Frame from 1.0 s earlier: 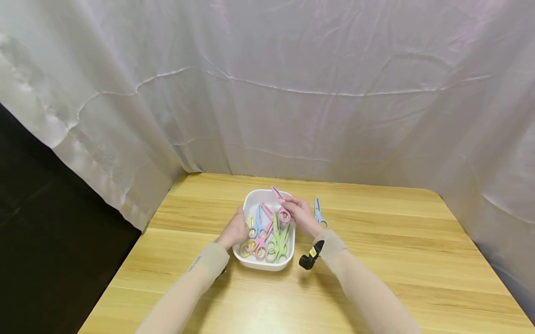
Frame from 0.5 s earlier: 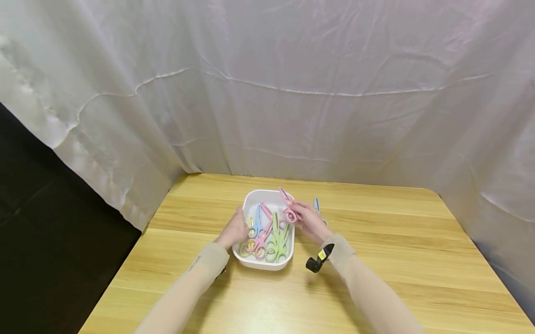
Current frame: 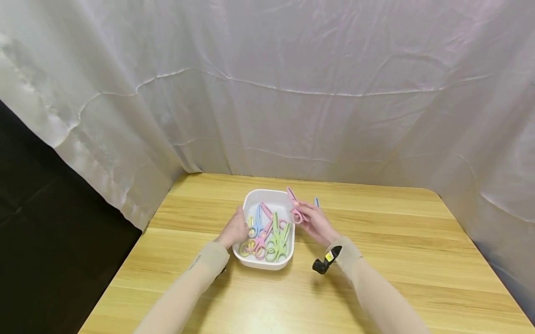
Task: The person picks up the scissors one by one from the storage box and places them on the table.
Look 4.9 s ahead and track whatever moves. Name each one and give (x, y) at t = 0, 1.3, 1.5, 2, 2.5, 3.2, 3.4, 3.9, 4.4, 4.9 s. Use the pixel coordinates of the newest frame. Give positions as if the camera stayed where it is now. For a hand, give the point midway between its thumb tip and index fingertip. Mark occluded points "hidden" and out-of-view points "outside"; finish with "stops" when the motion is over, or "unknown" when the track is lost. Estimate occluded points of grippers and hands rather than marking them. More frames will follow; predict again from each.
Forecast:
pink scissors: (296, 208) (315, 215) (319, 215) (328, 217) (338, 218) (347, 219) (347, 218) (345, 219) (342, 218) (341, 218)
right hand: (296, 205) (315, 211) (318, 213) (328, 216) (337, 217) (347, 215) (348, 215) (346, 215) (344, 218) (343, 219)

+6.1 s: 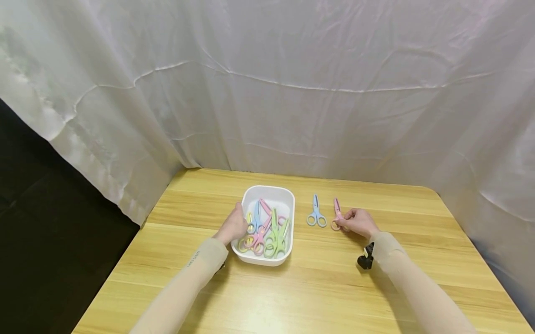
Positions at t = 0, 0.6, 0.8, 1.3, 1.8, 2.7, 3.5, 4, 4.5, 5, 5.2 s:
right hand: (341, 222) (342, 221) (343, 221) (343, 221) (343, 219) (327, 218) (326, 220) (326, 221) (316, 206) (279, 204) (271, 204)

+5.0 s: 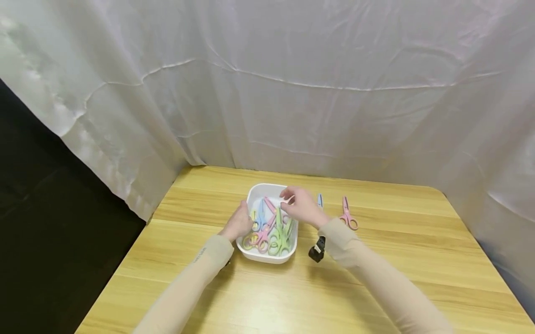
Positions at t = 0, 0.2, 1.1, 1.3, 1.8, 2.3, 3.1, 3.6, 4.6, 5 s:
green scissors: (279, 233) (279, 233) (279, 233) (279, 233) (279, 233) (277, 234) (275, 233) (274, 232) (273, 226) (274, 219)
right hand: (283, 202) (275, 202) (271, 216) (273, 218) (271, 220) (269, 220) (267, 218) (268, 222) (267, 210) (269, 216)

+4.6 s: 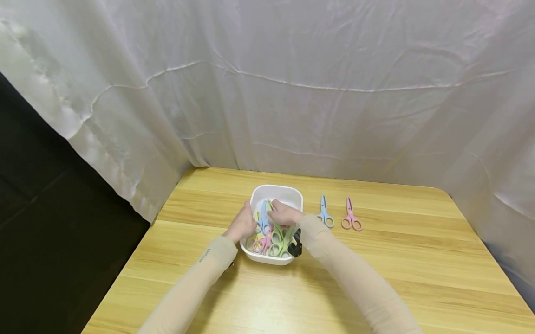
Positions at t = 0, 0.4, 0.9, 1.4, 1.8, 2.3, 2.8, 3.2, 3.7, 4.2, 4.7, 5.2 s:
green scissors: (277, 227) (277, 220) (276, 219) (277, 212) (276, 209) (279, 206) (282, 205) (279, 203) (280, 203) (283, 203) (292, 204) (303, 203)
right hand: (270, 211) (272, 217) (272, 213) (273, 208) (270, 211) (274, 209) (277, 203) (278, 200) (279, 199) (282, 201) (292, 200) (300, 201)

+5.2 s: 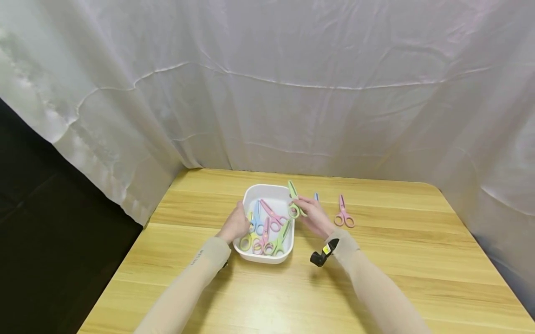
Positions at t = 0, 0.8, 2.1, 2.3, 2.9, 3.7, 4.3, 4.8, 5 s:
green scissors: (295, 201) (313, 205) (343, 209) (348, 209) (363, 211) (373, 214) (371, 215) stops
right hand: (292, 200) (311, 203) (340, 208) (345, 207) (362, 208) (372, 212) stops

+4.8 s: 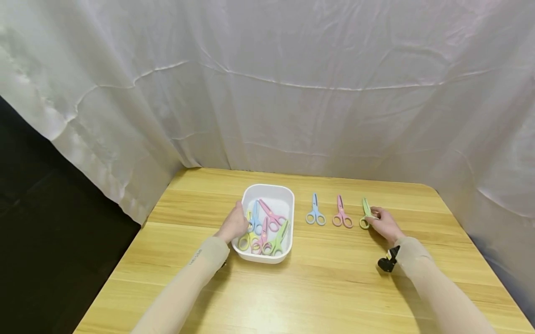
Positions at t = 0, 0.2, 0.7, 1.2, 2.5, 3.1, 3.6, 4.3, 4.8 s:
right hand: (369, 213) (369, 213) (369, 213) (370, 215) (369, 215) (370, 214) (374, 203) (330, 185) (295, 183)

